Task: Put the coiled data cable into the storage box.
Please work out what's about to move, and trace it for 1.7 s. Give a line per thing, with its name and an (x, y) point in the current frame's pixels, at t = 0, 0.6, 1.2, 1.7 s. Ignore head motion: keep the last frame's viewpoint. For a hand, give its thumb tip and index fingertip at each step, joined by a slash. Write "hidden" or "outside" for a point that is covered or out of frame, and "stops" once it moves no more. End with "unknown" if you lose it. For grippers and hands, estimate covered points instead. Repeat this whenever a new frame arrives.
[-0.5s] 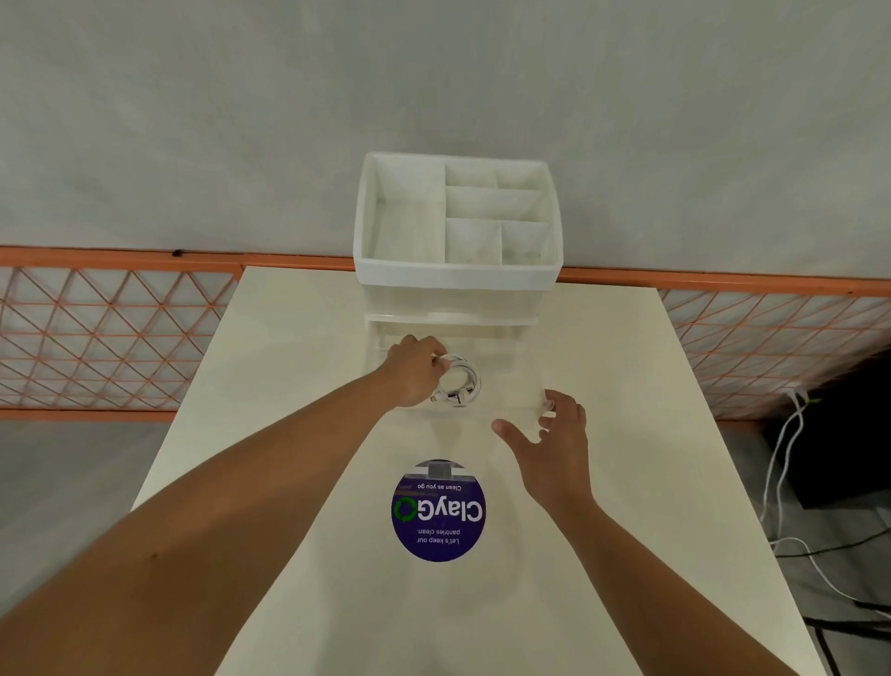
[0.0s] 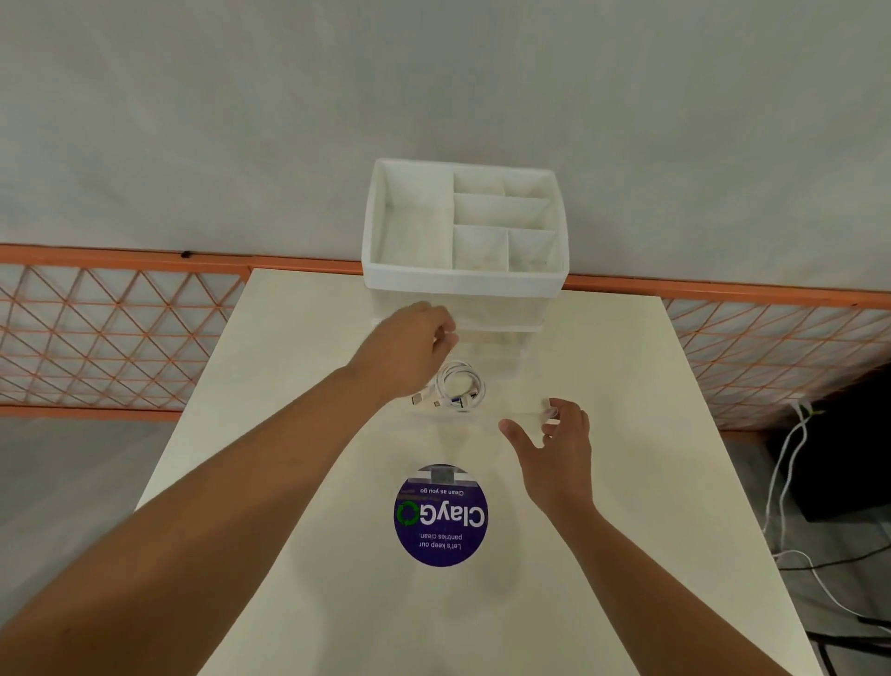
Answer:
coiled white data cable: (454, 389) (454, 389) (447, 333) hidden
clear plastic drawer: (461, 386) (459, 387) (460, 346) (459, 342)
left hand: (450, 331)/(450, 330) (426, 264)/(424, 272) stops
right hand: (503, 419)/(543, 400) (509, 417)/(545, 405) (499, 345)/(534, 342) (499, 335)/(533, 328)

